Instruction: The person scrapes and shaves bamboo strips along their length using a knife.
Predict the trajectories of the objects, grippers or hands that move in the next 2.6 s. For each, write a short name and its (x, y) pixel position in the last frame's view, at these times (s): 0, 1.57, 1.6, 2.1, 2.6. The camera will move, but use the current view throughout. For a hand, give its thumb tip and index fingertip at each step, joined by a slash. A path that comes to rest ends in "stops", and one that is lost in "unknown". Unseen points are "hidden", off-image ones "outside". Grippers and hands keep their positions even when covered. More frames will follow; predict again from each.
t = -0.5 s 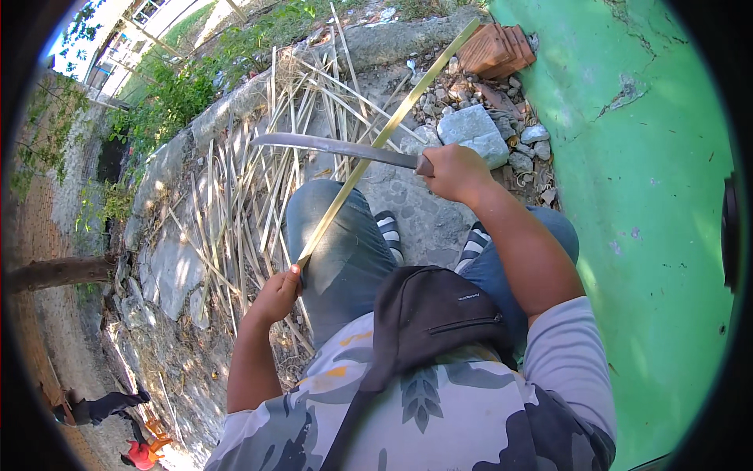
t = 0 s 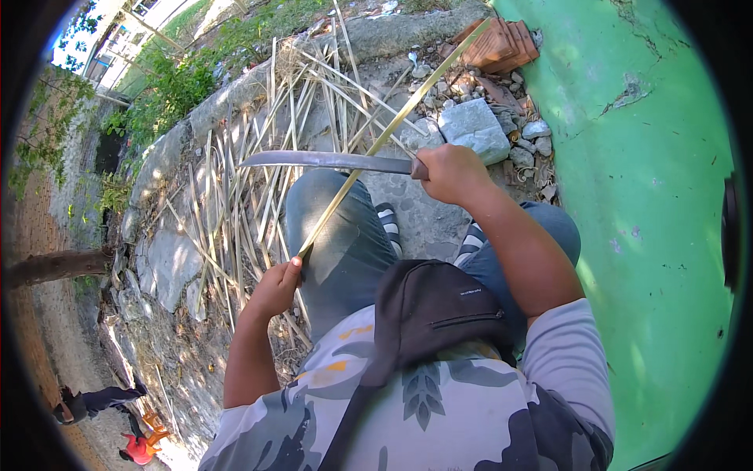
long machete knife: (344, 161) (397, 90) (395, 89) (372, 125) (365, 134)
right hand: (428, 172)/(428, 165) (464, 144)/(465, 138) (463, 144)/(464, 138) (451, 146)/(457, 142) (446, 157)/(451, 149)

